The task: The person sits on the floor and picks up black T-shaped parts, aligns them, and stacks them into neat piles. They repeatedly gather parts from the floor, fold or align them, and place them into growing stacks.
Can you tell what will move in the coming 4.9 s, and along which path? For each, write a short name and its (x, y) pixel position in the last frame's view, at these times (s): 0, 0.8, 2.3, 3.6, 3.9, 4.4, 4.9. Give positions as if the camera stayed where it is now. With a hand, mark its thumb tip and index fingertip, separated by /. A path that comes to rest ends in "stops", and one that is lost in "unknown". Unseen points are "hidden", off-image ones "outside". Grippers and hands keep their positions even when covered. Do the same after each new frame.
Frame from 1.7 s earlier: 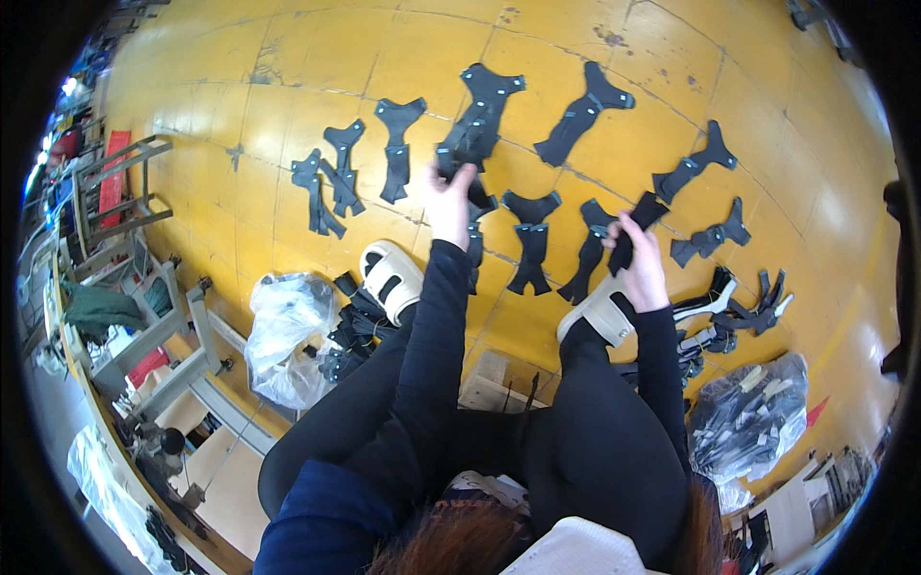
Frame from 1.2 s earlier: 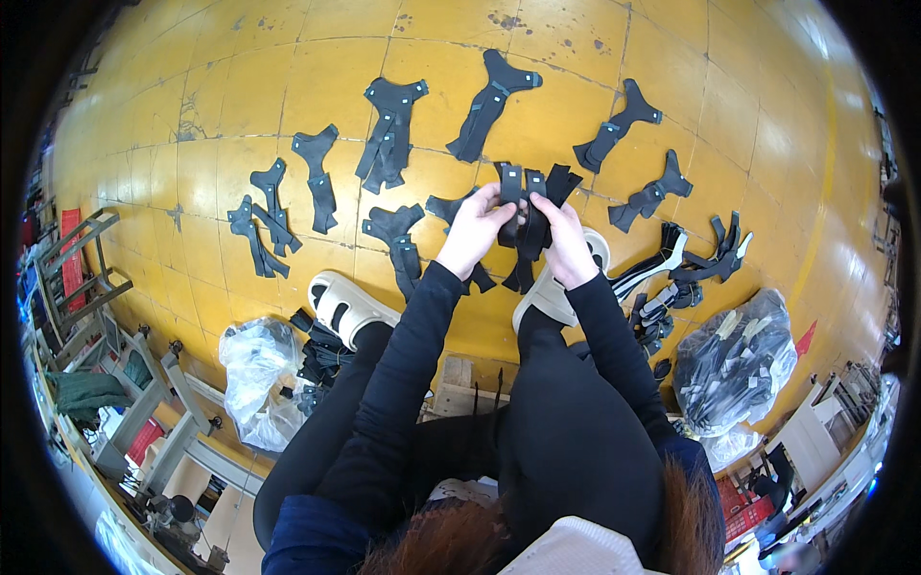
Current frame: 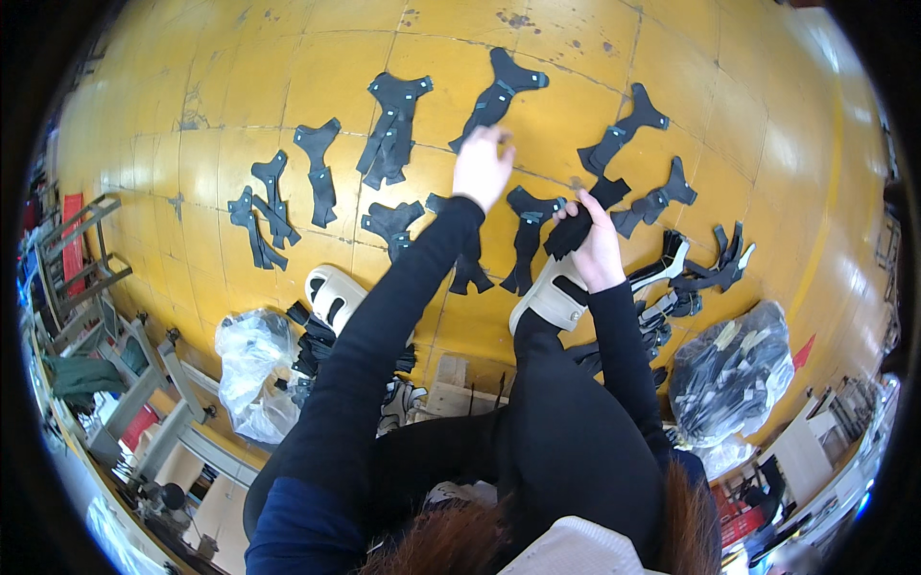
handful of black strips: (485, 114) (489, 116) (405, 120) (268, 207) (274, 201) (273, 197) (258, 211)
left hand: (510, 149)/(505, 136) (503, 130)/(500, 121) (417, 132)/(395, 123) (278, 205)/(271, 214) (293, 202)/(283, 214) (287, 203)/(273, 202) (258, 202)/(254, 197)

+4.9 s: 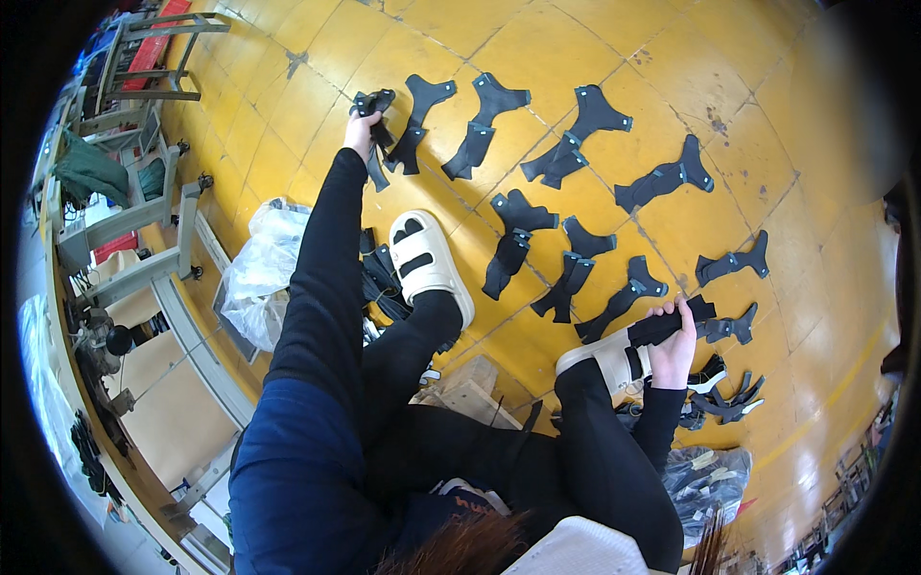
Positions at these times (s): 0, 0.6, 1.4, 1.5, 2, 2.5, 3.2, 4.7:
bundle of black strips: (671, 322) (673, 320) (667, 316) (660, 308) (677, 295) (707, 309) (677, 294) (654, 325)
handful of black strips: (374, 121) (362, 141) (378, 130) (426, 117) (670, 266) (674, 298) hidden hidden
left hand: (378, 112)/(376, 105) (369, 151)/(352, 144) (394, 103)/(390, 109) (445, 105)/(436, 112) (658, 286)/(672, 244) (668, 315)/(671, 290) (681, 248)/(686, 265) (679, 290)/(682, 299)
right hand: (683, 299)/(679, 301) (686, 299)/(682, 300) (679, 294)/(674, 296) (668, 287)/(663, 289) (688, 279)/(673, 266) (711, 296)/(705, 289) (660, 300)/(664, 286) (670, 322)/(642, 314)

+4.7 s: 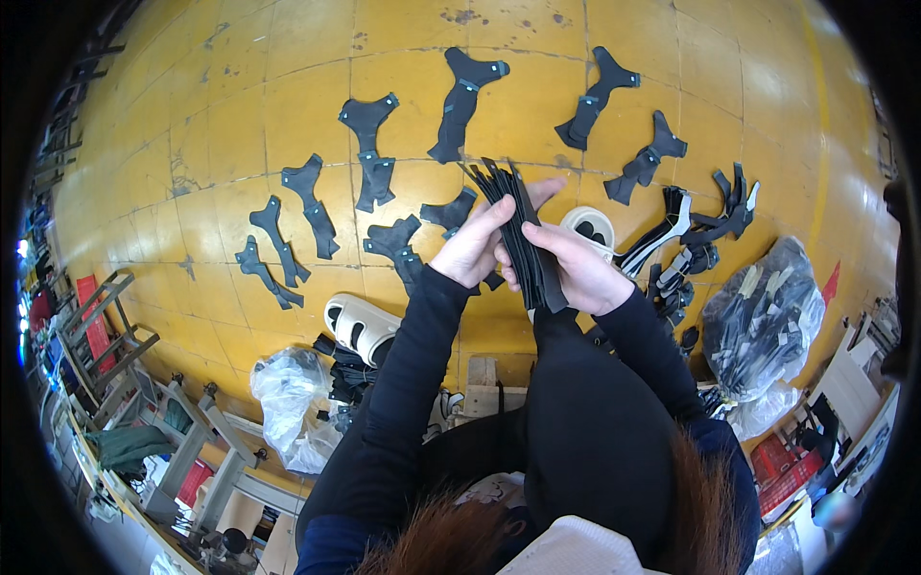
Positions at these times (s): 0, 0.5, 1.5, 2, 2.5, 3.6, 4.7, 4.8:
bundle of black strips: (521, 237) (505, 236) (460, 202) (453, 202) (547, 217) (522, 177) (529, 183) (531, 183)
left hand: (507, 192)/(538, 189) (520, 217)/(549, 208) (483, 186)/(458, 139) (522, 214)/(499, 176) (565, 221)/(571, 218) (531, 184)/(539, 183) (547, 193)/(547, 182) (548, 195)/(549, 182)
right hand: (528, 224)/(505, 237) (595, 150)/(593, 124) (535, 185)/(494, 197) (528, 178)/(483, 182) (532, 188)/(517, 165) (569, 158)/(571, 114) (561, 166)/(560, 145) (563, 159)/(563, 138)

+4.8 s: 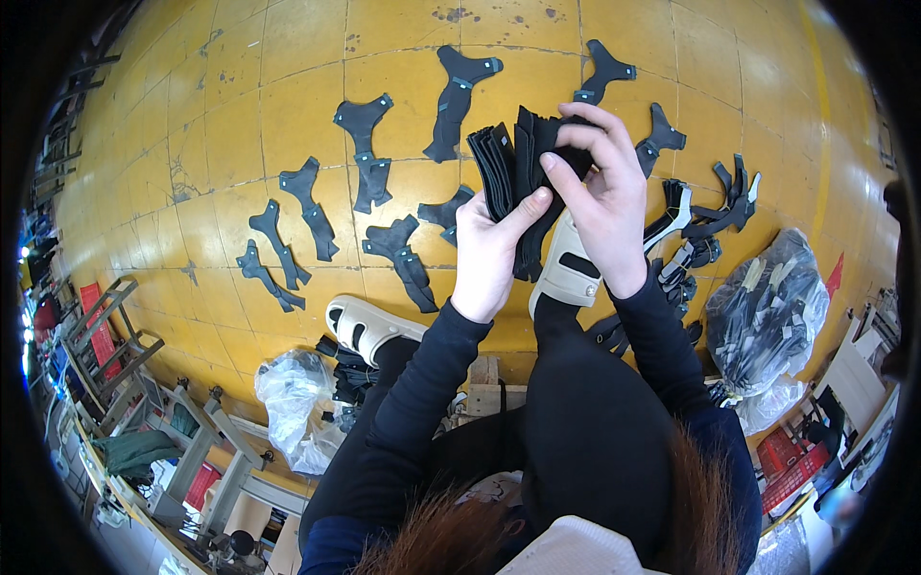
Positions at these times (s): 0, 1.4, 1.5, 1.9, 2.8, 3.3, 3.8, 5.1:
bundle of black strips: (524, 184) (532, 180) (535, 181) (503, 188) (512, 200) (525, 220) (510, 209) (492, 187)
left hand: (542, 196)/(543, 182) (544, 201)/(534, 186) (545, 204)/(529, 176) (531, 187)/(534, 182) (495, 189)/(526, 193) (520, 194)/(552, 203) (491, 181)/(538, 194) (501, 192)/(486, 182)
right hand: (555, 158)/(555, 137) (533, 174)/(544, 134) (529, 176)/(542, 125) (530, 175)/(564, 109) (531, 181)/(525, 161) (596, 210)/(598, 196) (626, 287)/(634, 288) (563, 240)/(548, 196)

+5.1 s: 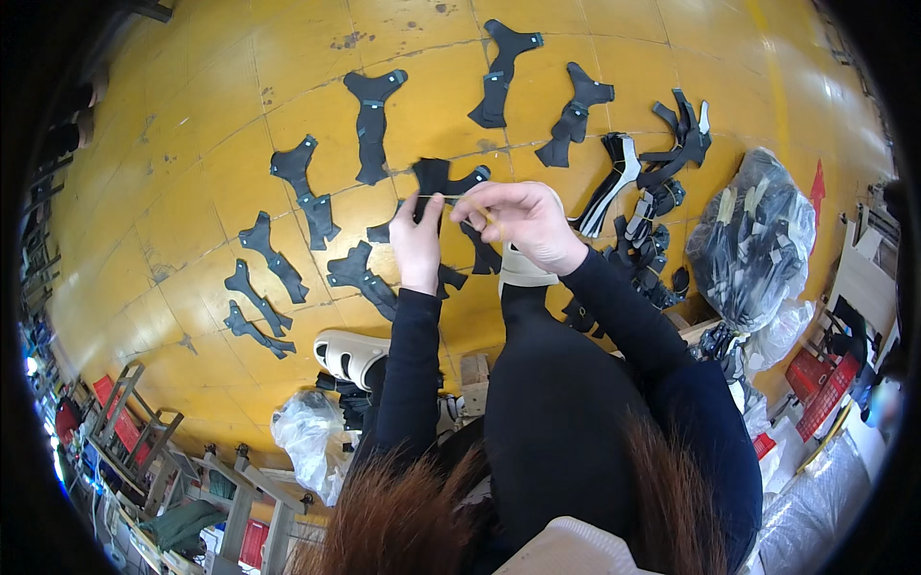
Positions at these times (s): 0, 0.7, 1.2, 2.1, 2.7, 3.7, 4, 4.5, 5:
bundle of black strips: (429, 194) (486, 225) (576, 229) (579, 221) stops
yellow rubber band: (468, 207) (479, 226) (578, 229) (584, 232) hidden hidden hidden hidden hidden
stack of small black pieces: (571, 124) (571, 124) (571, 124) (582, 121) (469, 194) (510, 85) (507, 86) (450, 109) (382, 112)
stack of small black pieces: hidden hidden hidden (415, 246) (417, 244) (381, 240) (375, 283) (382, 286) (388, 292)
left hand: (437, 197)/(423, 190) (482, 240)/(471, 213) (454, 232)/(441, 215) (418, 252)/(400, 236) (426, 251)/(405, 239) (380, 243)/(374, 238) (375, 288)/(371, 275) (386, 294)/(375, 275) (388, 292)/(381, 277)
right hand: (487, 230)/(464, 191) (488, 204)/(489, 172) (581, 207)/(567, 184) (575, 123)/(586, 104) (474, 213)/(466, 201) (503, 94)/(505, 70) (502, 95)/(509, 70) (441, 119)/(449, 105) (379, 122)/(378, 100)

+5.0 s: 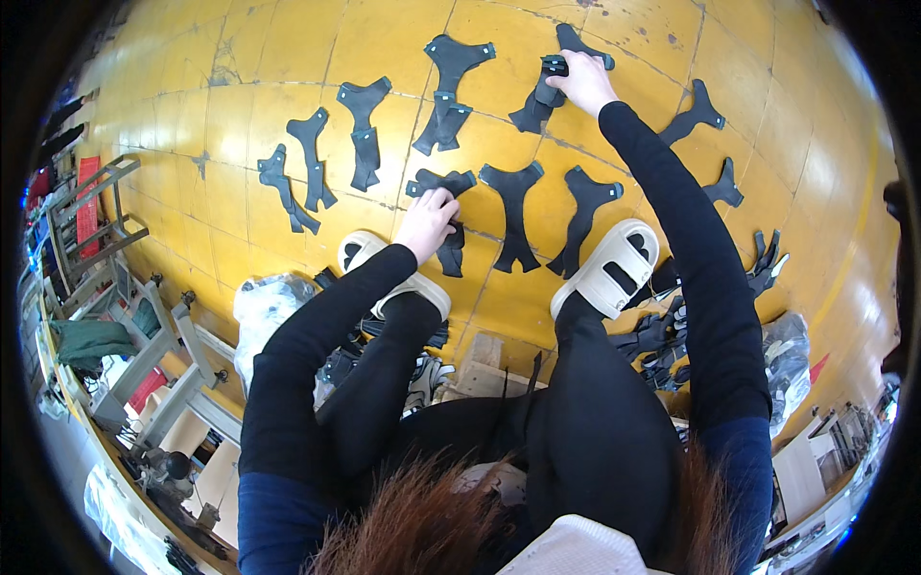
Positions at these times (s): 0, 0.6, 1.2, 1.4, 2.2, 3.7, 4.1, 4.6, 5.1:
stack of small black pieces: (553, 73) (559, 75) (543, 108) (544, 106) (541, 106) (541, 109) (542, 108) (524, 195) (505, 226)
stack of small black pieces: (452, 233) (460, 119) (462, 119) (461, 120) (356, 150) (315, 191) (320, 207) (440, 196) (481, 202)
left hand: (451, 233)/(455, 215) (453, 129)/(455, 110) (454, 127)/(457, 108) (456, 128)/(459, 108) (357, 162)/(354, 144) (312, 203)/(309, 187) (315, 220)/(311, 201) (441, 214)/(440, 191) (481, 219)/(487, 194)
right hand: (549, 81)/(560, 61) (555, 85)/(565, 65) (547, 118)/(548, 97) (550, 114)/(550, 94) (549, 117)/(545, 92) (554, 115)/(548, 92) (554, 114)/(548, 92) (540, 200)/(542, 181) (528, 237)/(530, 219)

